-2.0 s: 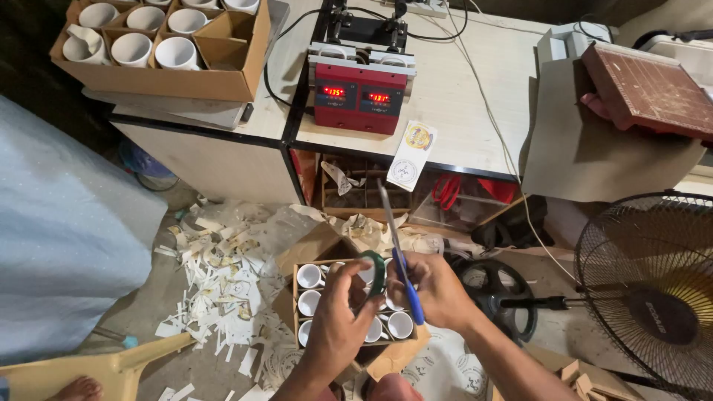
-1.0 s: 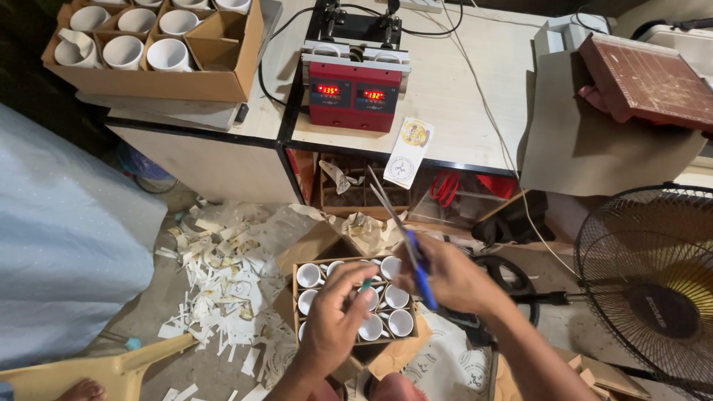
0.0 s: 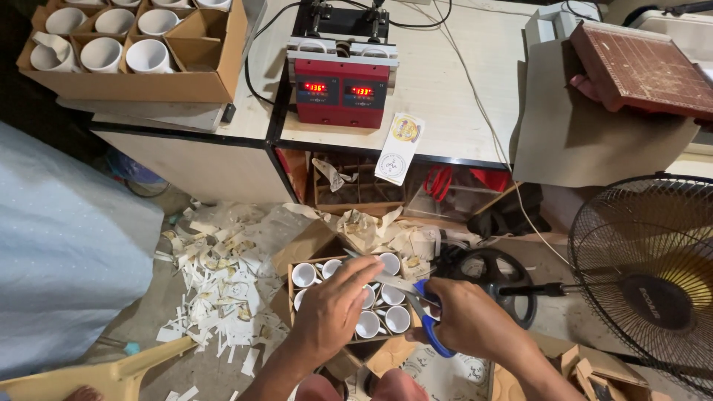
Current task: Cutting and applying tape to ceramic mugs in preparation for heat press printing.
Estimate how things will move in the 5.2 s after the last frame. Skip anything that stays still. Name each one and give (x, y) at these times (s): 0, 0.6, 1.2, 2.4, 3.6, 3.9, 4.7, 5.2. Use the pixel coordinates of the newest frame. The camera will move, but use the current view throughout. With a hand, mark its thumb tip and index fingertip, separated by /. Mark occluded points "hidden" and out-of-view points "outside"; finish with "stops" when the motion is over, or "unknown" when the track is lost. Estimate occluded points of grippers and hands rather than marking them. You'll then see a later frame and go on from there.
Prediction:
green tape roll: hidden hidden (364, 294) (362, 328) (372, 311) stops
blue-handled scissors: (414, 294) (410, 292) (432, 254) (412, 266) (408, 286) (391, 294) (386, 277) (406, 292)
left hand: (367, 290)/(378, 261) (366, 289)/(378, 261) (363, 307)/(358, 255) (363, 337)/(359, 300) (377, 325)/(366, 290) (376, 326)/(369, 292) (375, 315)/(378, 305) (368, 309)/(372, 292)
right hand: (408, 338)/(424, 297) (401, 333)/(428, 306) (402, 272)/(408, 250) (414, 279)/(416, 269) (391, 303)/(396, 294) (380, 308)/(386, 300) (378, 296)/(381, 286) (394, 315)/(409, 303)

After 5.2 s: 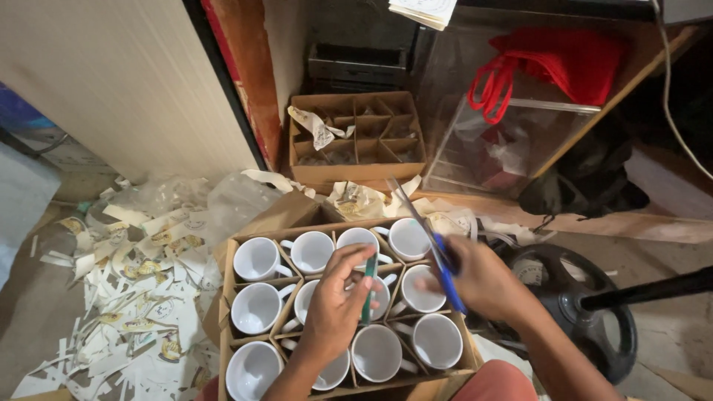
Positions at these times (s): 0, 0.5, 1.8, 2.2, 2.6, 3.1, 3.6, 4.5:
green tape roll: (368, 285) (366, 263) (390, 274) (381, 268) (377, 269) (378, 266) (377, 269) (367, 271)
blue-handled scissors: (433, 247) (441, 282) (406, 224) (425, 187) (407, 204) (417, 215) (394, 241) (424, 218)
left hand: (370, 280)/(375, 251) (364, 274)/(374, 240) (386, 289)/(386, 236) (380, 279)/(373, 231) (376, 281)/(369, 234) (381, 289)/(365, 232) (392, 289)/(369, 231) (370, 281)/(373, 247)
right hand: (416, 287)/(438, 267) (432, 318)/(463, 298) (401, 255)/(401, 235) (423, 213)/(432, 202) (424, 216)/(429, 210) (408, 244)/(415, 230) (387, 271)/(395, 254) (410, 260)/(425, 234)

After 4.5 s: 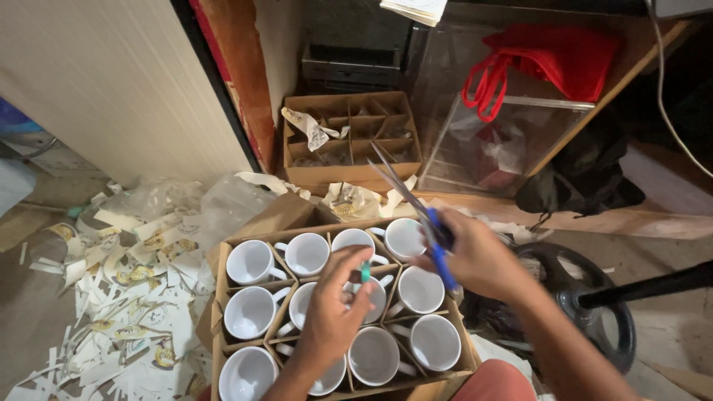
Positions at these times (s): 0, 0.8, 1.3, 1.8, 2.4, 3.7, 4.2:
green tape roll: (364, 275) (366, 274) (371, 276) (389, 282) (399, 291) (375, 290) (379, 288)
blue-handled scissors: (426, 219) (436, 281) (428, 277) (447, 253) (418, 240) (438, 242) (402, 251)
left hand: (368, 286)/(371, 250) (371, 284)/(382, 244) (375, 285)/(390, 248) (388, 302)/(387, 247) (405, 309)/(400, 249) (382, 320)/(361, 254) (391, 313)/(364, 247)
right hand: (411, 264)/(427, 237) (428, 322)/(459, 293) (422, 319)/(443, 283) (432, 291)/(454, 282) (414, 275)/(420, 256) (424, 265)/(432, 255) (392, 288)/(397, 268)

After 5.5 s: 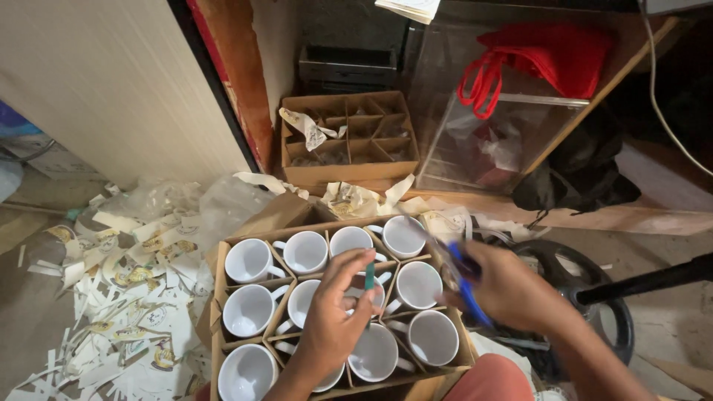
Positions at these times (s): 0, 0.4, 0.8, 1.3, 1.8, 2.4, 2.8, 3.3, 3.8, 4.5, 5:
green tape roll: (369, 278) (370, 274) (375, 279) (376, 281) (377, 269) (393, 284) (352, 291) (348, 295) (358, 286) (365, 279) (368, 282)
blue-handled scissors: (450, 265) (452, 290) (439, 284) (436, 281) (442, 265) (406, 233) (431, 247) (424, 260) (432, 239) (378, 244) (386, 226)
left hand: (372, 293)/(375, 254) (373, 289)/(380, 248) (380, 290)/(388, 249) (382, 291)/(391, 250) (380, 292)/(372, 237) (396, 305)/(393, 244) (358, 294)/(342, 249) (353, 305)/(335, 258) (369, 314)/(343, 251) (377, 307)/(349, 245) (375, 300)/(364, 263)
right hand: (430, 296)/(451, 270) (447, 339)/(481, 309) (435, 332)/(462, 296) (429, 325)/(457, 296) (430, 299)/(460, 282) (403, 264)/(409, 245) (446, 269)/(447, 252) (448, 279)/(447, 264) (428, 268)/(446, 245) (375, 277)/(382, 260) (377, 262)/(386, 243)

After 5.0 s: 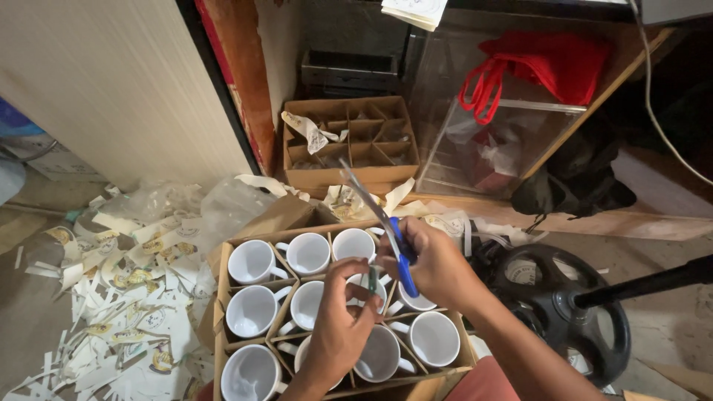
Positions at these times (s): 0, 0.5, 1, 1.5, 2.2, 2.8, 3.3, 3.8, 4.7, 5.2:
green tape roll: (371, 283) (374, 281) (359, 262) (367, 268) (376, 263) (399, 296) (367, 290) (357, 295) (390, 290) (380, 285)
blue-handled scissors: (389, 228) (394, 218) (450, 275) (433, 266) (432, 255) (419, 251) (470, 260) (432, 312) (430, 255) (424, 234)
left hand: (378, 301)/(367, 265) (376, 296)/(380, 255) (358, 278)/(363, 237) (372, 279)/(381, 240) (373, 285)/(375, 235) (400, 314)/(402, 253) (366, 306)/(353, 254) (358, 312)/(339, 257) (394, 326)/(379, 261) (384, 318)/(369, 256)
right hand: (380, 264)/(389, 245) (381, 253)/(388, 235) (453, 311)/(466, 279) (428, 310)/(450, 275) (423, 294)/(448, 268) (415, 282)/(423, 255) (477, 289)/(481, 261) (459, 335)/(456, 318) (412, 288)/(419, 270) (404, 271)/(414, 251)

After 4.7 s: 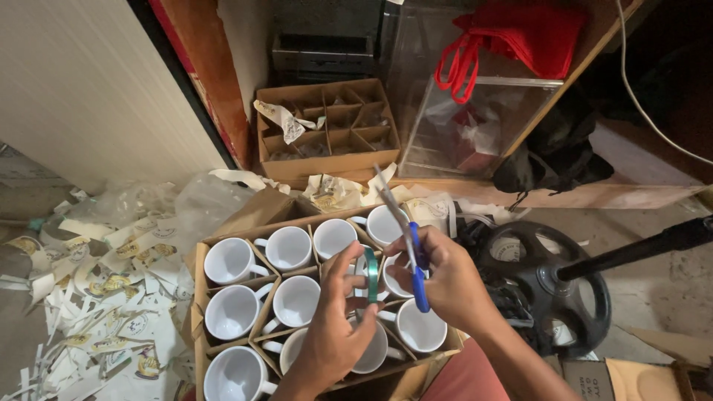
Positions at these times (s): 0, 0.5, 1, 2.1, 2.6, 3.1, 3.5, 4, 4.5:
green tape roll: (369, 274) (359, 271) (350, 253) (329, 245) (336, 254) (337, 255) (350, 267) (384, 311) (394, 307)
blue-handled scissors: (407, 236) (400, 216) (360, 213) (413, 232) (407, 251) (393, 253) (389, 214) (415, 271) (436, 298)
left hand: (375, 310)/(355, 246) (365, 302)/(346, 242) (361, 281)/(332, 225) (331, 257)/(332, 217) (338, 265)/(345, 224) (340, 268)/(347, 224) (350, 288)/(339, 231) (388, 329)/(395, 278) (393, 325)/(398, 274)
right hand: (391, 271)/(397, 252) (381, 254)/(391, 234) (361, 244)/(367, 232) (402, 266)/(427, 243) (405, 295)/(429, 260) (395, 288)/(412, 259) (374, 247)/(382, 230) (410, 299)/(414, 280) (447, 322)/(457, 306)

